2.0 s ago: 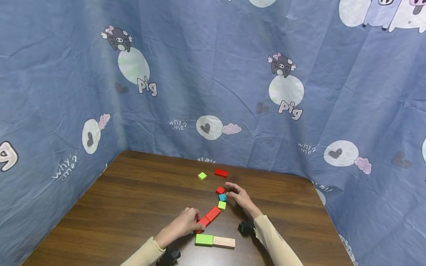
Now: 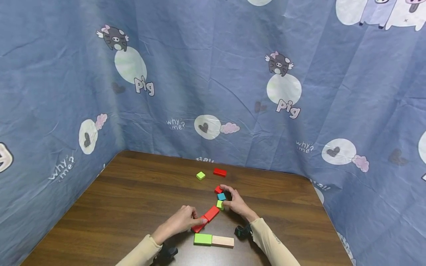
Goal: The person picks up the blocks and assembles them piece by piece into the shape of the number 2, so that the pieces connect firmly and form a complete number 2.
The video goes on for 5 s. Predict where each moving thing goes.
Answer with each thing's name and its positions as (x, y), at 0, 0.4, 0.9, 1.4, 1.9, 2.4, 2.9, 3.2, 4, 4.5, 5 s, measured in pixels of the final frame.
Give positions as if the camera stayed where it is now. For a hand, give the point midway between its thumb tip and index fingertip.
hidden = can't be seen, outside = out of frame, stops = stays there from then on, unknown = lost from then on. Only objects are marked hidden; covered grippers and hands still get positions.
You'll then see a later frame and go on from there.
small lime green square block: (200, 175) (200, 175) (200, 175) (200, 175) (201, 171) (200, 167) stops
left hand: (196, 220) (190, 211) (199, 201) (204, 186) (205, 178) (206, 171) (209, 169) (209, 169) (211, 172) (210, 173) (208, 174)

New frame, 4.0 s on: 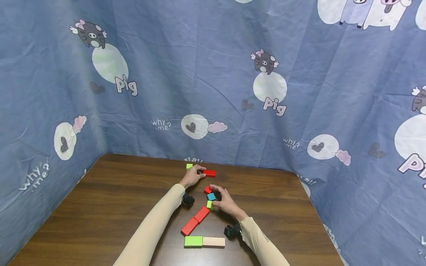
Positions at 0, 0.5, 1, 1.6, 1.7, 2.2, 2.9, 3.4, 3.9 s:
red rectangular block: (209, 173) (208, 174) (206, 175) (203, 176) (203, 177) (200, 178) (197, 182) (196, 186) (196, 186)
left hand: (200, 172) (199, 173) (197, 174) (194, 175) (193, 175) (191, 177) (188, 181) (187, 184) (187, 184)

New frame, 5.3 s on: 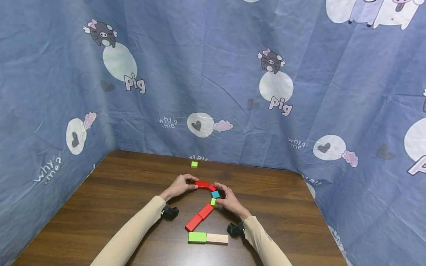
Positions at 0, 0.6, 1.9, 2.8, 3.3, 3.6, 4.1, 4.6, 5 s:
left hand: (193, 183) (193, 183) (193, 182) (189, 177) (186, 173) (182, 169) (182, 165) (184, 163) (186, 163)

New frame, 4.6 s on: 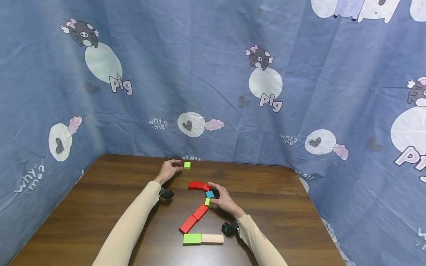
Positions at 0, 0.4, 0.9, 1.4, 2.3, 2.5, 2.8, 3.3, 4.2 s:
small lime green square block: (187, 165) (187, 165) (188, 166) (189, 167) (186, 171) (185, 173) (183, 175) (182, 179) (183, 185)
left hand: (176, 164) (179, 163) (180, 164) (182, 166) (178, 170) (177, 171) (175, 174) (174, 179) (175, 184)

